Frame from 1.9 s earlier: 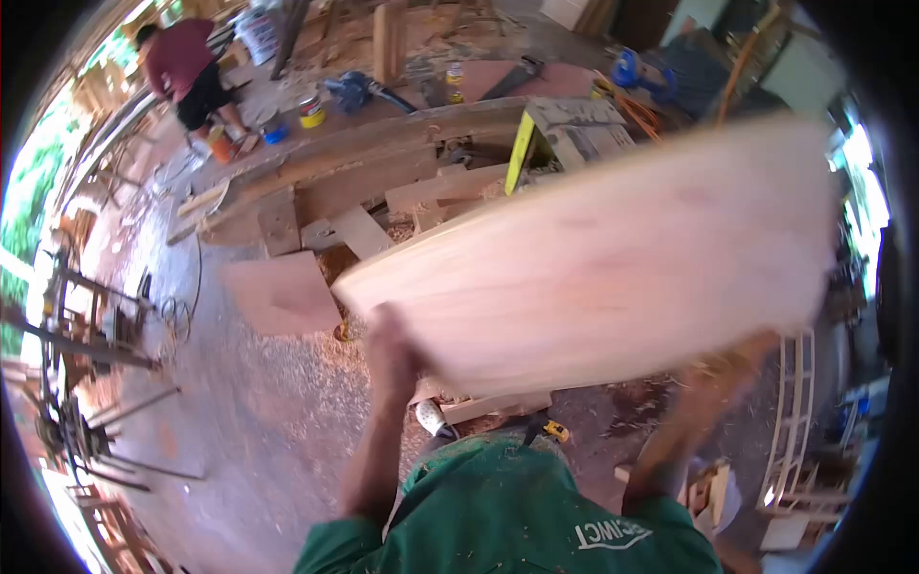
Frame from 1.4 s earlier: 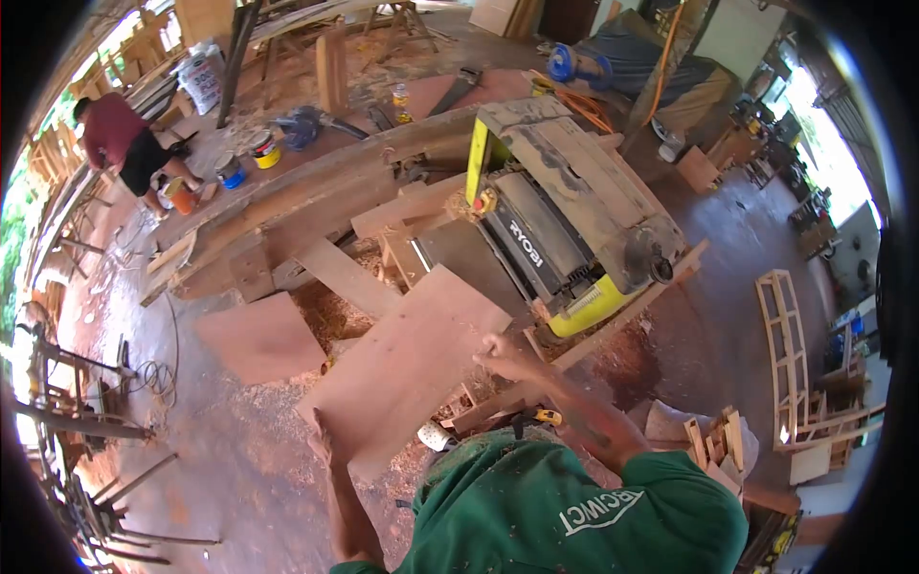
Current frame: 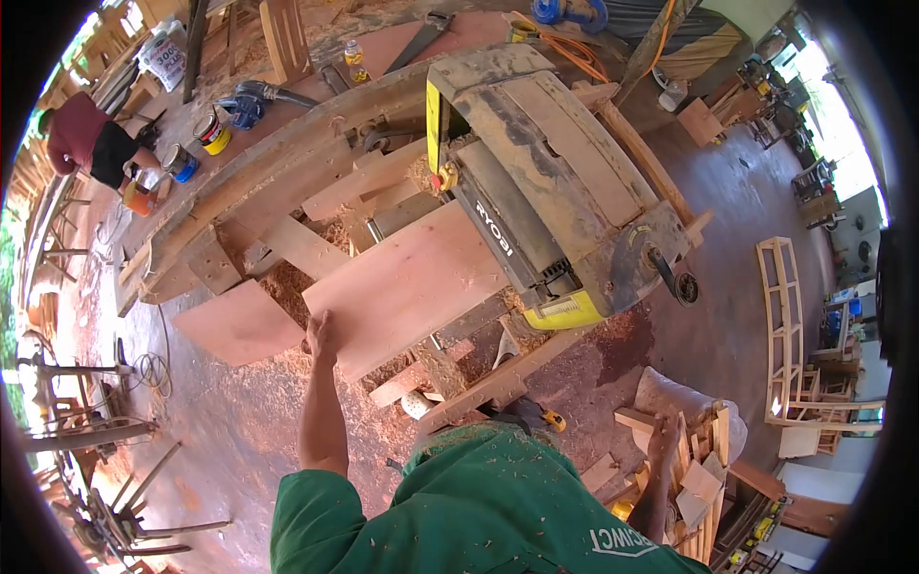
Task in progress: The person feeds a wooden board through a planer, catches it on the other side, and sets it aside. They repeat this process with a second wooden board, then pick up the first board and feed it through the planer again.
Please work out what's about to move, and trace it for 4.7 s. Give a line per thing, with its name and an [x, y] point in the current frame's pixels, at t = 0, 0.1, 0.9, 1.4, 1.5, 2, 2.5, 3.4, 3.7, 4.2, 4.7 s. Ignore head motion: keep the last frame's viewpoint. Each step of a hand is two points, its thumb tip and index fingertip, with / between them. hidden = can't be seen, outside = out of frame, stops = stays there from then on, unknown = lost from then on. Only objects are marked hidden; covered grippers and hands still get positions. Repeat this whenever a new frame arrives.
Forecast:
pale pinkish wooden board: [406, 287] [408, 288] [425, 276] [435, 269] [437, 268] [449, 263] [449, 263] [449, 263] [449, 263] [550, 210] [559, 209]
left hand: [327, 310]/[329, 314] [331, 310]/[332, 314] [365, 288]/[364, 289] [380, 279]/[383, 279] [380, 282]/[384, 283] [350, 405]/[360, 416] [359, 375]/[357, 380] [411, 434]/[405, 441] [462, 456]/[450, 464] [491, 445]/[481, 454] [511, 444]/[510, 448]
right hand: [659, 417]/[672, 406] [653, 420]/[666, 409] [646, 429]/[659, 419] [643, 435]/[656, 424] [643, 434]/[656, 422] [622, 446]/[636, 435] [621, 435]/[634, 424] [671, 231]/[671, 225] [653, 207]/[650, 206] [652, 199]/[643, 203] [655, 195]/[642, 199]

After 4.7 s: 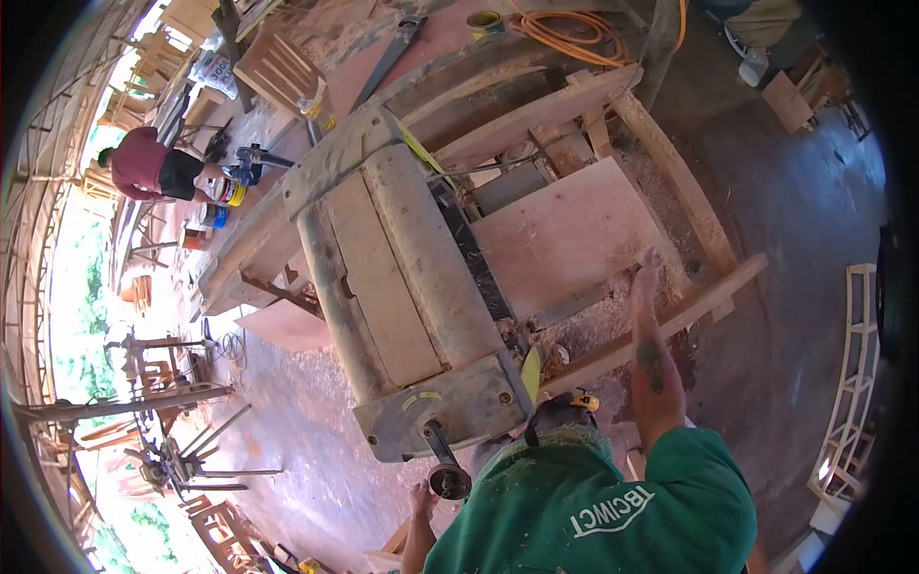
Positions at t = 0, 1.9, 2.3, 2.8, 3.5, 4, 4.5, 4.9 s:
pale pinkish wooden board: [564, 238] outside [328, 521] [302, 428] [364, 331] stops
left hand: [428, 482]/[432, 483] [254, 481]/[244, 454] [277, 527]/[273, 502] [223, 465]/[238, 463] [286, 369]/[299, 369] [304, 353]/[306, 359] [307, 348]/[311, 354] [318, 341]/[321, 346]

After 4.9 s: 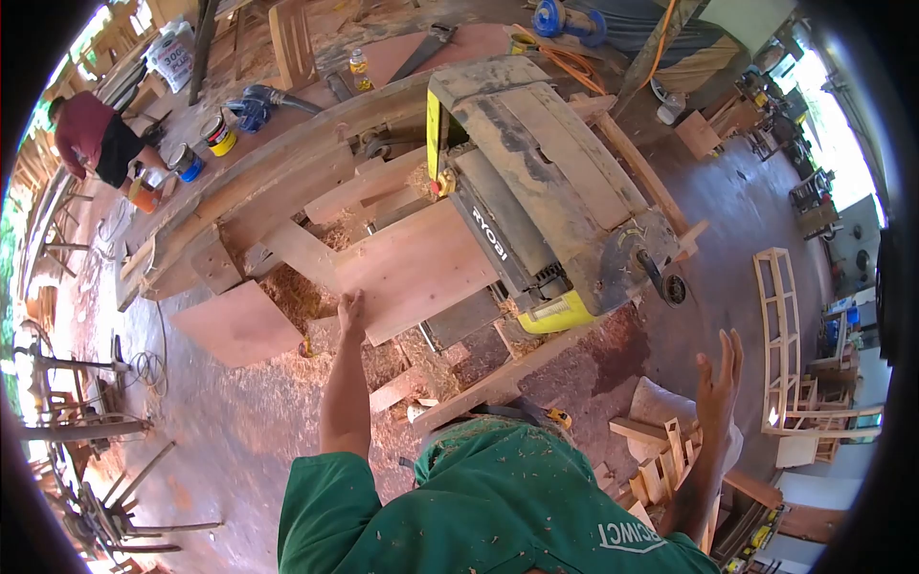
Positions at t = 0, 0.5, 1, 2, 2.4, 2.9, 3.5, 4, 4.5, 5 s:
pale pinkish wooden board: [419, 268] [427, 263] [451, 247] [451, 247] [451, 247] [451, 247] [568, 194] [563, 199] [575, 190] [572, 194]
left hand: [361, 289]/[360, 298] [380, 280]/[378, 287] [375, 325]/[380, 325] [377, 417]/[382, 422] [380, 426]/[384, 433] [470, 462]/[474, 470] [526, 457]/[528, 459] [548, 456]/[545, 463] [548, 449]/[545, 454] [546, 439]/[544, 445]
right hand: [708, 358]/[725, 334] [709, 368]/[726, 346] [700, 375]/[717, 357] [625, 395]/[630, 393] [652, 375]/[653, 376] [661, 214]/[657, 213] [640, 177]/[637, 180] [631, 178]/[623, 184] [651, 174]/[642, 182] [640, 187]/[629, 189]

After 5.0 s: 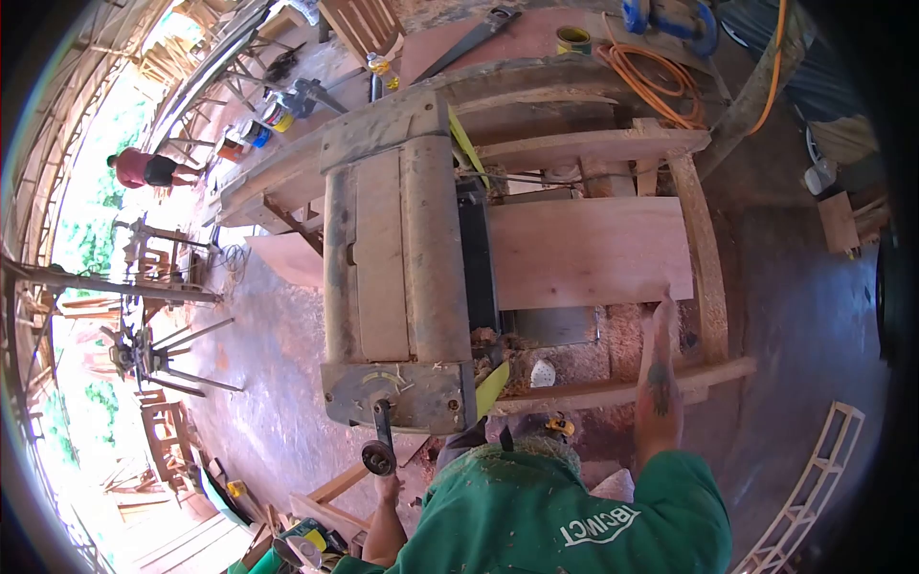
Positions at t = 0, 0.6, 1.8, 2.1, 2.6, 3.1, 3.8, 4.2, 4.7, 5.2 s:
pale pinkish wooden board: [589, 253] [687, 311] [374, 534] [397, 488] [439, 467] [462, 482] [425, 437] [415, 421] [412, 406] [403, 399]
left hand: [390, 466]/[394, 469] [371, 461]/[376, 464] [304, 485]/[322, 475] [279, 489]/[290, 476] [326, 542]/[345, 531] [431, 521]/[453, 516] [393, 451]/[409, 444] [390, 434]/[405, 428] [384, 415]/[395, 406] [368, 399]/[376, 389]
right hand: [670, 283]/[658, 278] [750, 362]/[763, 370] outside outside/[513, 573] [465, 526]/[464, 514] [432, 539]/[443, 533] [357, 503]/[364, 501] [337, 507]/[346, 507] [344, 505]/[351, 504] [303, 483]/[311, 484]

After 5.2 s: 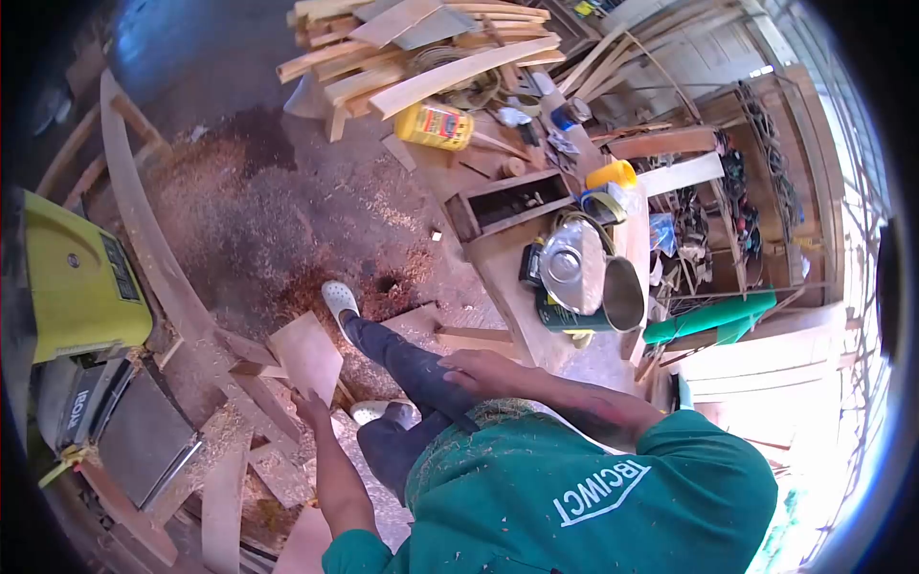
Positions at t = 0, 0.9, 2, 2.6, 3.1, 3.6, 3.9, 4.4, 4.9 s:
orange-brown wooden board: [633, 251] [632, 249] [728, 256] [835, 270] [273, 317] [257, 555] [242, 534] [207, 524] [184, 512]
left hand: [310, 392]/[293, 390] [297, 496]/[290, 498] [330, 459]/[315, 451] [735, 424]/[737, 339] outside outside outside/[284, 568] [288, 573]/[278, 569] [262, 562]/[262, 564]
right hand: [453, 379]/[446, 367] [631, 303]/[622, 306] [755, 284]/[748, 286] [835, 379]/[838, 356] [630, 501]/[642, 445] [316, 526]/[314, 506] [275, 513]/[277, 496] [266, 497]/[281, 489] [318, 398]/[328, 394]

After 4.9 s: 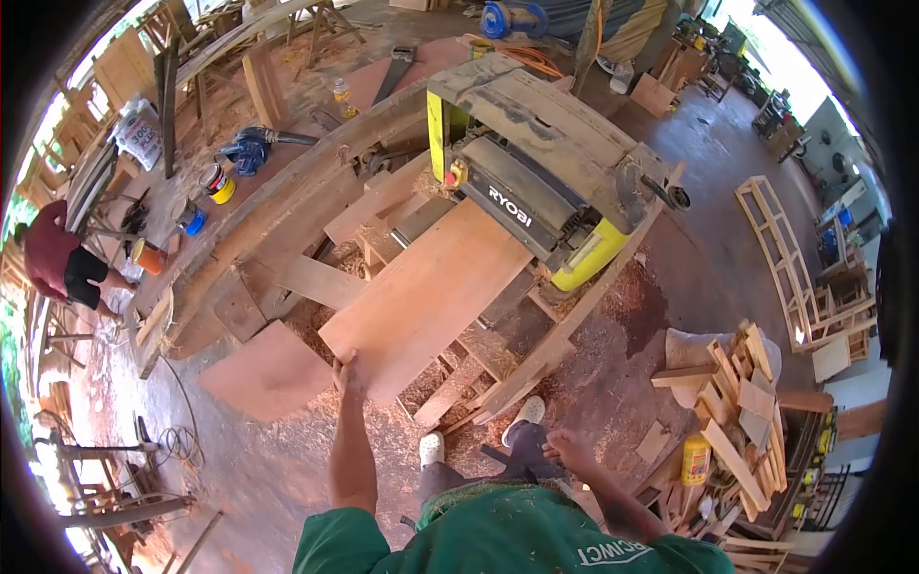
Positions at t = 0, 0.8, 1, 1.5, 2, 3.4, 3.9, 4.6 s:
orange-brown wooden board: [427, 297] [430, 296] [428, 294] [429, 296] [428, 296] [441, 283] [452, 273] [455, 264]
black planer crank handle: [671, 195] [671, 195] [671, 195] [672, 195] [649, 195] [624, 158] stops
left hand: [356, 351]/[348, 347] [356, 345]/[350, 340] [357, 347]/[351, 339] [364, 357]/[356, 349] [364, 357]/[354, 350] [395, 327]/[386, 321] [409, 309]/[405, 307] [444, 487]/[451, 497]
right hand: [551, 437]/[547, 442] [675, 324]/[677, 317] [703, 227]/[720, 208] [675, 199]/[681, 181] [645, 201]/[651, 179] [657, 174]/[664, 151] [678, 194]/[687, 172] [656, 316]/[662, 315]

